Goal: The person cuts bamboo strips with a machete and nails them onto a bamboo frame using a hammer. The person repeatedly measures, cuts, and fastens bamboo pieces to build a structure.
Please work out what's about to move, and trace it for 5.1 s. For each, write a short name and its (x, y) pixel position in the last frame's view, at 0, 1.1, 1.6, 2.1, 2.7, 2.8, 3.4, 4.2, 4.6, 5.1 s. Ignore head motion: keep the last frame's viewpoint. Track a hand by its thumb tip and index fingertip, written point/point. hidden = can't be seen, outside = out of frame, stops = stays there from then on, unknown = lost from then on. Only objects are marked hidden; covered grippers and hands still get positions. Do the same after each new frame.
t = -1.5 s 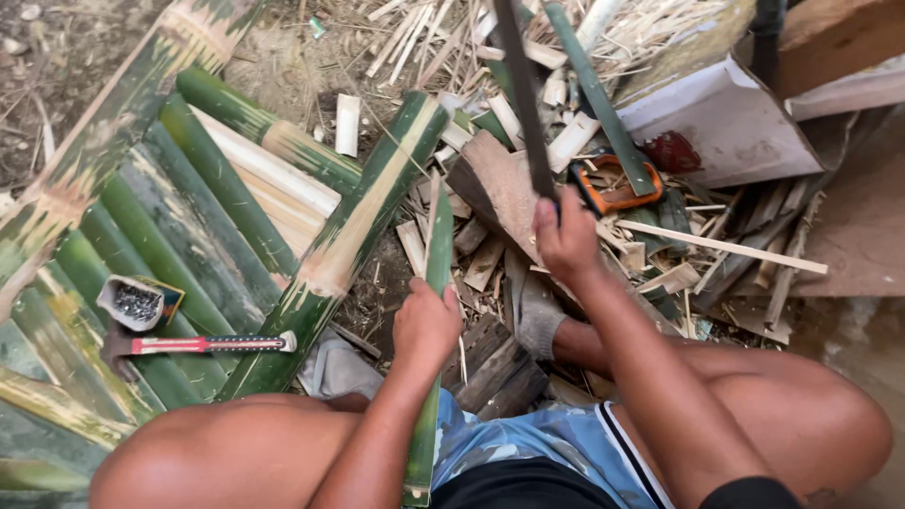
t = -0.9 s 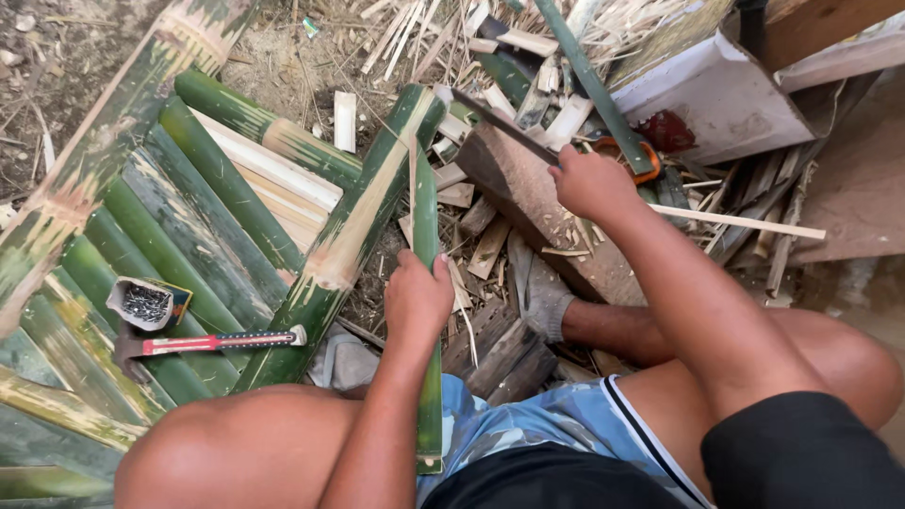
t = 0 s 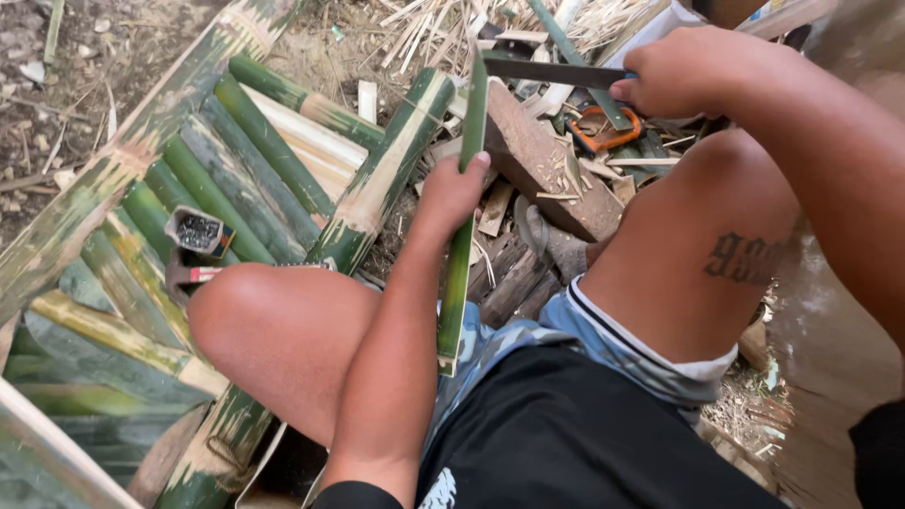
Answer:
machete with blue handle: (573, 75) (632, 137) (533, 207) (526, 210) (579, 211) (539, 208) (575, 203) (771, 112) outside (736, 2)
pointed green bamboo strip: (464, 212) (494, 222) (497, 176) (483, 183) (521, 182) (525, 172) (487, 152) (489, 213) (477, 189) (428, 141)
left hand: (483, 151)/(479, 168) (525, 175)/(523, 196) (493, 183)/(489, 196) (483, 193)/(481, 208) (524, 190)/(509, 196) (527, 186)/(514, 191) (480, 194)/(473, 212) (504, 156)/(505, 177) (497, 153)/(483, 151) (411, 100)/(413, 105)
right hand: (618, 87)/(643, 84) (655, 207)/(664, 213) (573, 263)/(577, 267) (563, 263)/(569, 266) (580, 261)/(581, 270) (571, 261)/(575, 268) (587, 249)/(592, 261) (849, 217)/(874, 215) (897, 49)/outside (735, 58)/(763, 41)

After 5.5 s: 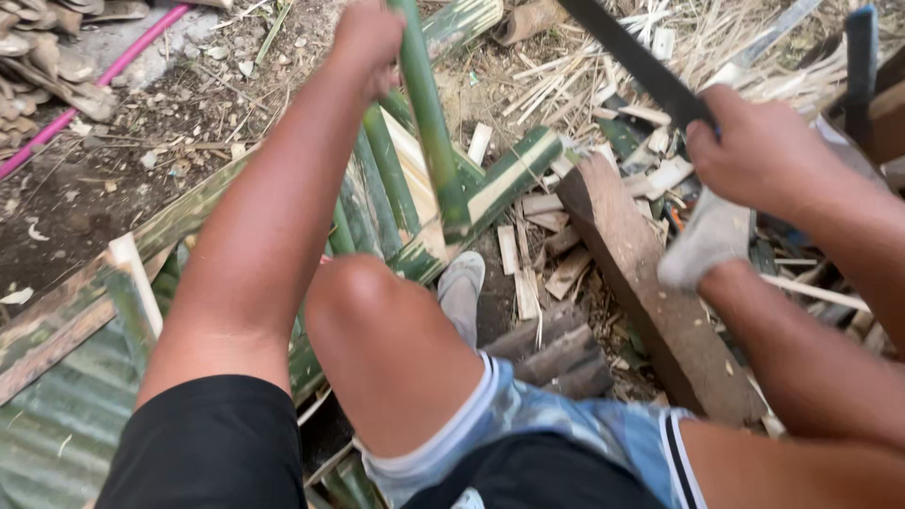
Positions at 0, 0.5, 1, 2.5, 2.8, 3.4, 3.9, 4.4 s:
machete with blue handle: (651, 73) (525, 104) (508, 100) (528, 134) (517, 146) (501, 139) (584, 94) (656, 193)
pointed green bamboo strip: (421, 92) (428, 132) (419, 111) (415, 114) (416, 118) (420, 124) (420, 115) (557, 157)
left hand: (402, 35)/(404, 41) (422, 111)/(412, 120) (442, 117)/(434, 122) (438, 115)/(430, 121) (436, 119)/(429, 125) (436, 120)/(430, 123) (440, 114)/(431, 118) (584, 156)/(563, 148)
right hand: (699, 127)/(713, 120) (549, 141)/(559, 141) (519, 130)/(522, 137) (564, 150)/(565, 141) (562, 134)/(548, 126) (542, 109)/(518, 114) (616, 96)/(608, 87) (638, 242)/(644, 246)

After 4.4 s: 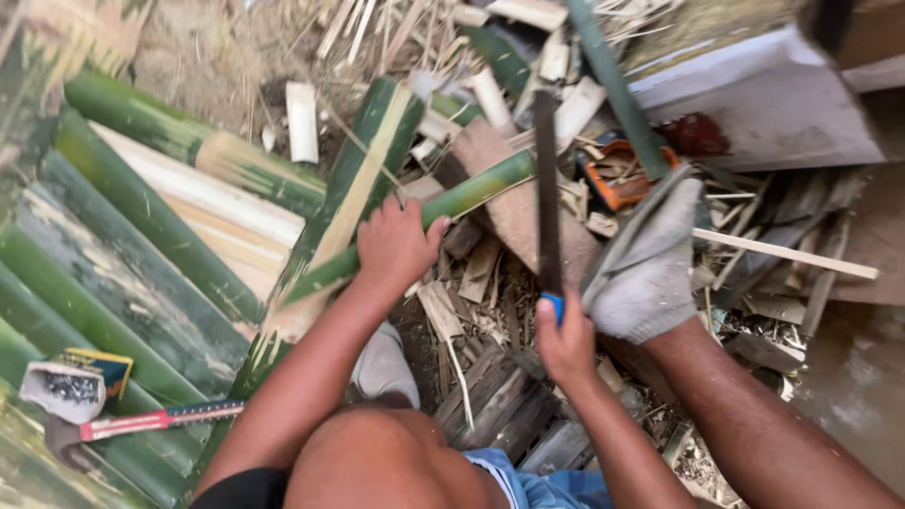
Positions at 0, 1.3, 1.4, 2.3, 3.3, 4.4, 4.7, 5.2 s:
machete with blue handle: (547, 219) (535, 198) (537, 203) (515, 199) (540, 228) (539, 232) (533, 224) (518, 210)
pointed green bamboo strip: (410, 229) (488, 272) (489, 271) (481, 260) (406, 206) (407, 237) (411, 235) (201, 204)
left hand: (445, 219)/(413, 207) (471, 284)/(452, 292) (470, 283)/(453, 288) (465, 266)/(448, 260) (415, 202)/(425, 199) (409, 222)/(418, 214) (403, 229)/(416, 212) (253, 214)/(260, 191)
right hand: (545, 303)/(553, 290) (518, 276)/(534, 265) (524, 282)/(537, 264) (510, 257)/(518, 257) (551, 296)/(560, 286) (538, 289)/(551, 293) (541, 289)/(554, 286) (544, 288)/(558, 281)

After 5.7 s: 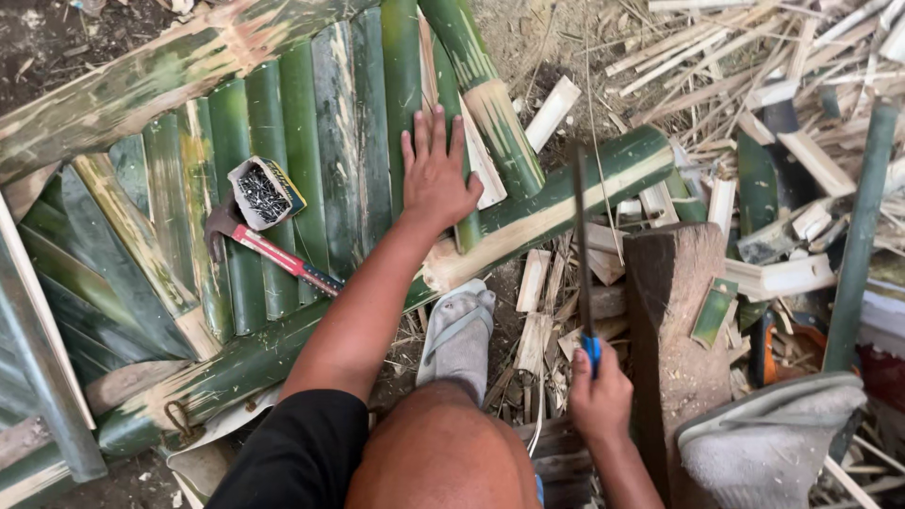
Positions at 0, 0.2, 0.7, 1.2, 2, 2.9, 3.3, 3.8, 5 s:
machete with blue handle: (584, 262) (537, 235) (550, 229) (647, 298) (708, 263) (729, 238) stops
pointed green bamboo strip: (454, 134) (449, 128) (438, 127) (437, 121) (431, 108) (431, 108) (428, 111) (454, 129) (447, 122)
red-handled claw hammer: (277, 254) (277, 254) (277, 254) (277, 254) (282, 238) (451, 275) (523, 95) (461, 45) (453, 43)
left hand: (475, 179)/(456, 117) (463, 168)/(450, 108) (455, 162)/(436, 104) (452, 159)/(435, 103) (379, 270)/(376, 249) (274, 162)/(266, 156) (388, 21)/(381, 7) (420, 17)/(421, 0) (460, 94)/(433, 43)
right hand: (581, 352)/(592, 343) (547, 328)/(554, 316) (561, 324)/(573, 312) (626, 376)/(634, 372) (635, 324)/(672, 310) (495, 292)/(509, 295) (545, 167)/(553, 188) (490, 115)/(513, 132) (479, 109)/(501, 124)

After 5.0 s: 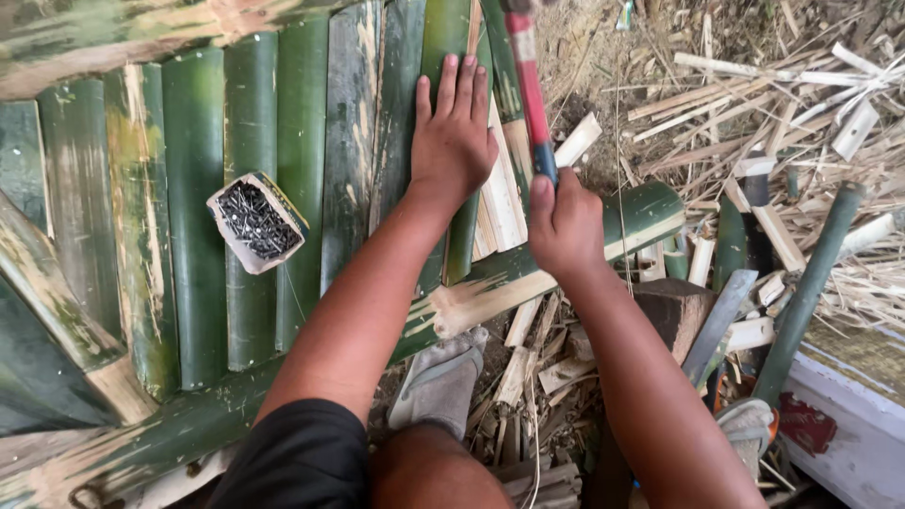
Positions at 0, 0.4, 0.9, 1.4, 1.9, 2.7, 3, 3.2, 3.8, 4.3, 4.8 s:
pointed green bamboo strip: (472, 158) (473, 152) (465, 157) (464, 137) (477, 179) stops
red-handled claw hammer: (532, 92) (520, 81) (546, 69) (516, 69) (436, 311) (478, 332) (487, 333) (504, 336) (493, 329) (512, 324) (488, 313)
left hand: (488, 129)/(477, 64) (485, 125)/(476, 63) (484, 125)/(473, 62) (483, 120)/(458, 53) (229, 192)/(225, 177) (354, 268)/(345, 239) (419, 274)/(427, 261) (435, 272)/(439, 264) (437, 272)/(439, 266) (435, 268)/(436, 265) (430, 267)/(433, 263)
right hand: (536, 170)/(543, 186) (536, 168)/(547, 188) (544, 155)/(544, 178) (528, 164)/(527, 189) (454, 366)/(449, 382) (497, 396)/(505, 403) (504, 395)/(515, 405) (523, 404)/(528, 414) (515, 401)/(524, 408) (525, 400)/(530, 405) (516, 383)/(521, 402)

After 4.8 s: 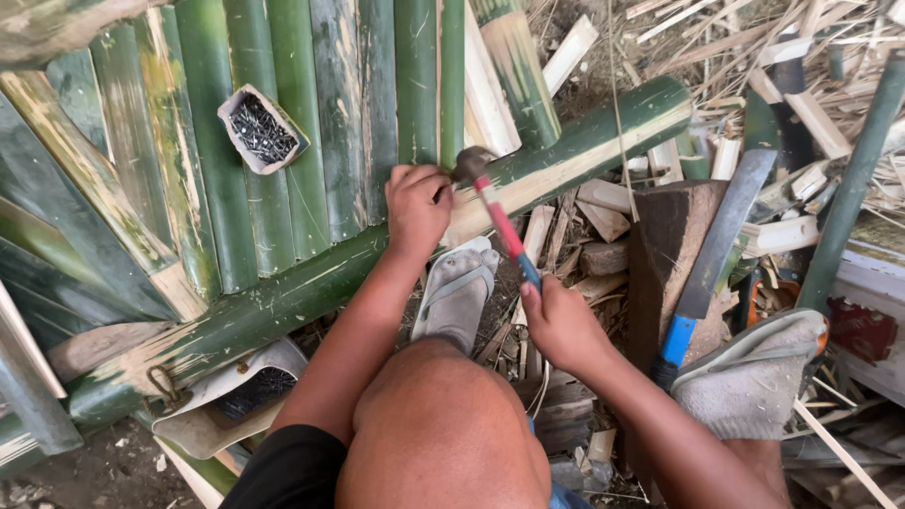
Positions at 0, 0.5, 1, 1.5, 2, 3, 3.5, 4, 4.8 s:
machete with blue handle: (711, 259) (711, 259) (711, 259) (711, 259) (711, 259) (711, 259) hidden hidden (717, 297)
red-handled claw hammer: (502, 223) (520, 221) (580, 214) (500, 217) (512, 240) (431, 201) (414, 392) stops
wide green bamboo slat: (28, 375) (28, 375) (28, 375) (28, 375) (28, 375) (28, 375) (112, 272) (295, 261) (299, 286)
pale bamboo slat: (28, 339) (28, 339) (28, 339) (28, 339) (28, 339) (28, 339) outside (159, 504) outside
left hand: (447, 189)/(449, 184) (444, 151)/(462, 89) (449, 147)/(467, 72) (448, 143)/(465, 67) (448, 153)/(460, 77) (327, 293)/(316, 275) (207, 339)/(197, 332) (312, 324)/(254, 302) (329, 338)/(336, 284)
right hand: (532, 287)/(542, 310) (539, 289)/(550, 312) (555, 285)/(545, 292) (522, 281)/(539, 297) (522, 293)/(533, 301) (441, 290)/(452, 249) outside/(381, 487) outside/(438, 455) (664, 376)/(701, 366)

